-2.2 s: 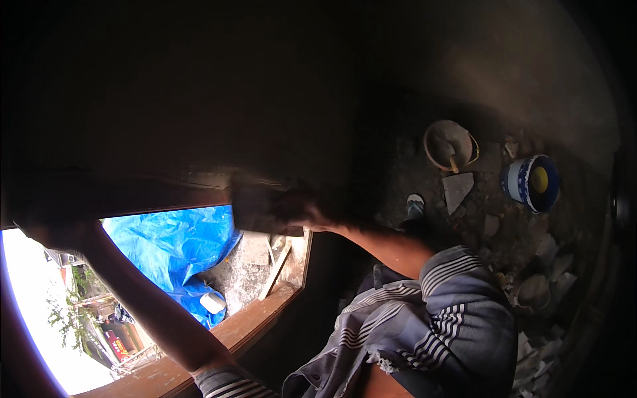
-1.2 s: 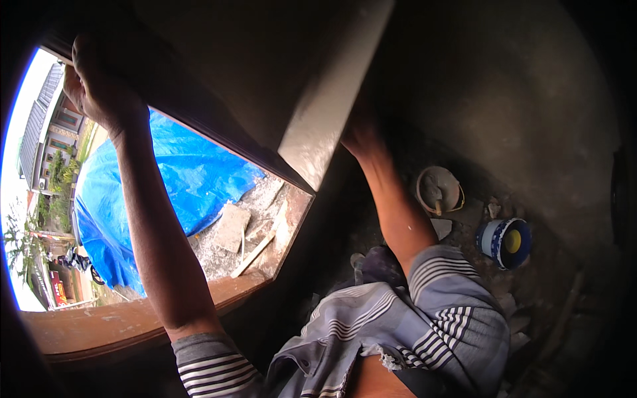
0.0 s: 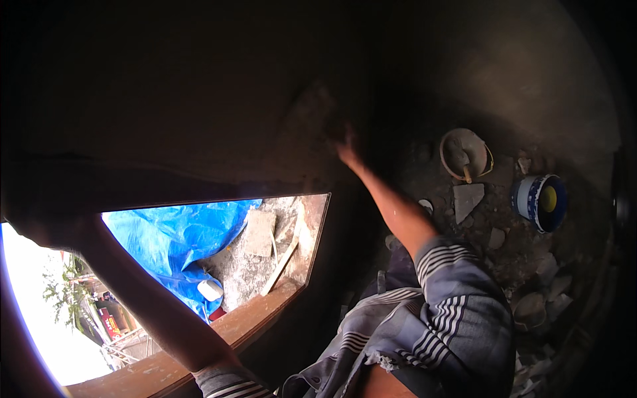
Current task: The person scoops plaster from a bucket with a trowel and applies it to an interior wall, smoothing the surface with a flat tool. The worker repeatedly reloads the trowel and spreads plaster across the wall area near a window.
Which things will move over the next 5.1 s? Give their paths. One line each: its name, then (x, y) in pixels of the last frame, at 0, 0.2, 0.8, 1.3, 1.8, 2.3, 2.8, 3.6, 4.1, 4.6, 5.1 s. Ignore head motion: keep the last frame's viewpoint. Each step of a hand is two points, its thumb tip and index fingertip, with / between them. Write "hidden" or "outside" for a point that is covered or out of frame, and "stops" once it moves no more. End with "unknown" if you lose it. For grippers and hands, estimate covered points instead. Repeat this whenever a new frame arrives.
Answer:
large flat rectangular plastering float: (314, 119) (337, 114) (319, 138) (301, 135) (256, 107) (219, 99) (329, 91) outside (271, 98) (269, 3) outside
left hand: (67, 151)/(21, 167) (67, 158)/(23, 173) (66, 161)/(26, 176) (67, 158)/(27, 176) (32, 194)/(34, 184) (39, 196)/(40, 189) (44, 211)/(47, 190) (42, 192)/(42, 186) (42, 200)/(44, 193) (42, 198)/(43, 188) (44, 196)/(44, 186)
right hand: (328, 138)/(331, 126) (338, 137)/(343, 123) (322, 157)/(328, 143) (312, 159)/(318, 140) (281, 128)/(282, 101) (260, 123)/(254, 100) (319, 83)/(319, 76) outside (294, 73)/(288, 65) outside outside

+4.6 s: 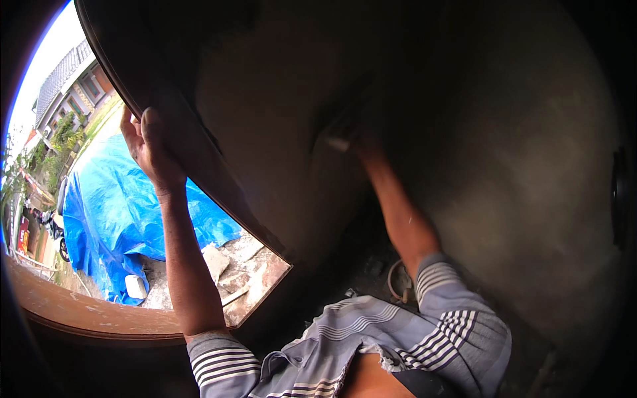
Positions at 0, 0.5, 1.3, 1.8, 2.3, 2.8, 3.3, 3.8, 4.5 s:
large flat rectangular plastering float: (347, 119) (376, 74) (330, 145) (331, 1) (301, 108) (381, 70) (268, 128) (335, 159) (360, 100)
left hand: (147, 110)/(137, 97) (147, 110)/(136, 96) (142, 119)/(137, 103) (145, 112)/(136, 98) (141, 122)/(136, 109) (133, 130)/(132, 112) (164, 112)/(139, 99) (160, 110)/(140, 97) (169, 110)/(145, 95)
right hand: (351, 106)/(344, 102) (377, 69)/(376, 63) (341, 131)/(336, 126) outside (311, 132)/(318, 110) (372, 68)/(381, 57) (290, 161)/(298, 139) (332, 187)/(347, 168) (354, 113)/(364, 99)

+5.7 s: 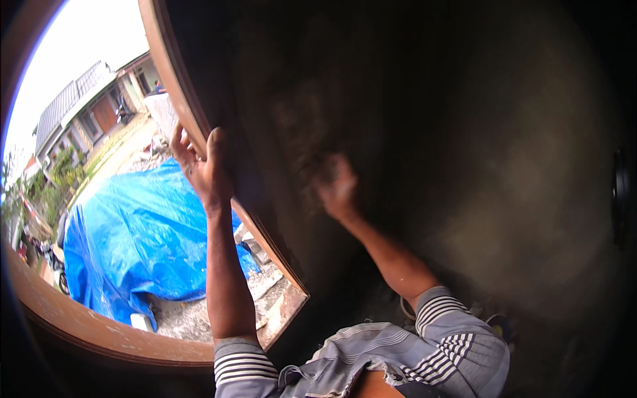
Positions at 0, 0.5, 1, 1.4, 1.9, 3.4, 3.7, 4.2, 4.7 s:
large flat rectangular plastering float: (308, 149) (342, 109) (348, 260) (358, 300) (347, 312) (365, 313) (367, 312) (382, 299) (407, 302)
left hand: (217, 130)/(185, 121) (197, 140)/(175, 129) (187, 139)/(176, 124) (292, 318)/(300, 323) (337, 330)/(346, 336) (357, 318)/(359, 320) (357, 316)/(359, 319) (372, 304)/(377, 307) (394, 306)/(400, 308)
right hand: (310, 176)/(321, 156) (338, 92)/(343, 92) (365, 251)/(362, 254) (369, 298)/(363, 298) (353, 315)/(343, 313) (422, 320)/(424, 322) (409, 319)/(413, 320) (412, 328)/(414, 326) (415, 330)/(422, 322)

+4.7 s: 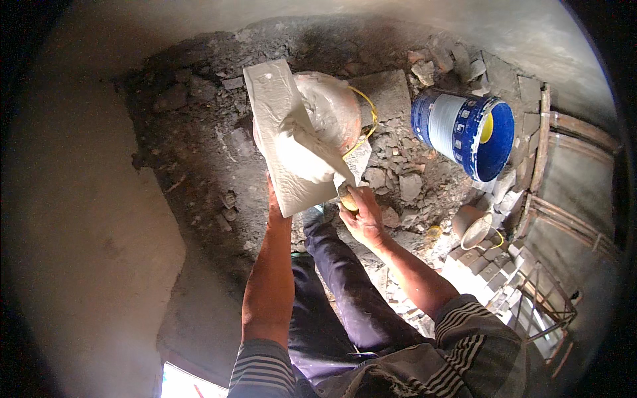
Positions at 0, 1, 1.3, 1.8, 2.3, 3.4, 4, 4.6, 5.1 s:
large flat rectangular plastering float: (288, 139) (270, 189) (230, 312) (131, 396) (102, 331) hidden hidden hidden hidden
small scooping trowel with yellowish handle: (336, 183) (328, 160) (328, 160) (328, 160) (328, 160) (328, 160) (328, 160) hidden hidden
left hand: (267, 173)/(283, 158) (260, 222)/(270, 202) (228, 343)/(222, 304) outside unknown
right hand: (344, 207)/(348, 187) (326, 175)/(307, 168) (259, 295)/(231, 305) outside/(112, 386) (94, 328)/(88, 321) unknown

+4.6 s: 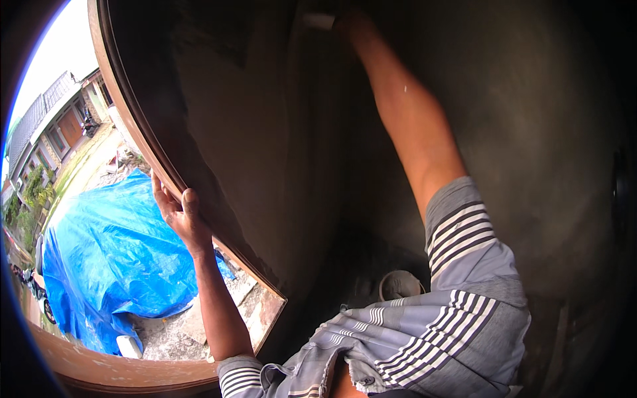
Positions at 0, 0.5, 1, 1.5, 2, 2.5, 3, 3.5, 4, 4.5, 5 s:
large flat rectangular plastering float: hidden hidden hidden (295, 193) (270, 70) outside outside outside outside (285, 20) outside
left hand: (188, 190)/(156, 168) (183, 197)/(154, 174) (174, 208)/(155, 185) (159, 219)/(154, 196) (152, 232)/(150, 207) (165, 219)/(153, 199) (171, 213)/(156, 191) (169, 216)/(152, 196) (175, 210)/(157, 190) (177, 208)/(157, 189) (172, 213)/(153, 193)

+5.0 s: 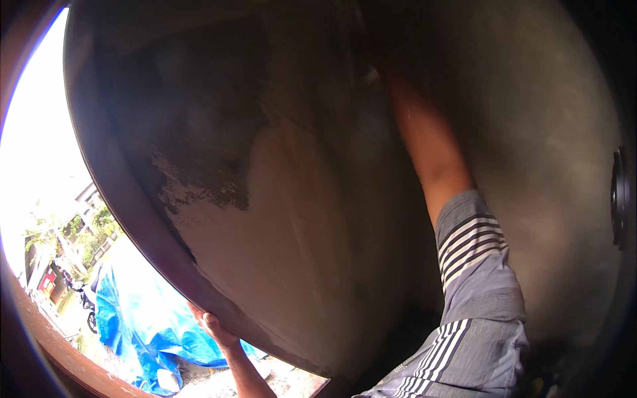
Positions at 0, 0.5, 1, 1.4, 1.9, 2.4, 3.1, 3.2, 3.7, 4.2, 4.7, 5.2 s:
large flat rectangular plastering float: (360, 42) (348, 72) (337, 118) (369, 43) (325, 21) (349, 31) (298, 136) (288, 110) (365, 176) (308, 182) (311, 207) (392, 230)
left hand: (205, 315)/(194, 288) (207, 314)/(196, 284) (201, 315)/(190, 289) (201, 322)/(195, 300) (199, 325)/(194, 304) (205, 318)/(201, 293) (200, 310)/(192, 290) (202, 311)/(193, 289) (208, 310)/(195, 281) (214, 304)/(199, 276) (205, 296)/(197, 279) (193, 305)/(190, 289)
right hand: (349, 39)/(354, 29) (347, 62)/(352, 49) (353, 131)/(355, 116) (361, 34)/(362, 28) (335, 15)/(334, 13) (349, 25)/(344, 17) (324, 156)/(323, 132) (322, 123)/(322, 104) (361, 163)/(362, 150) (324, 217)/(329, 196) (327, 235)/(334, 215) (374, 210)/(379, 202)

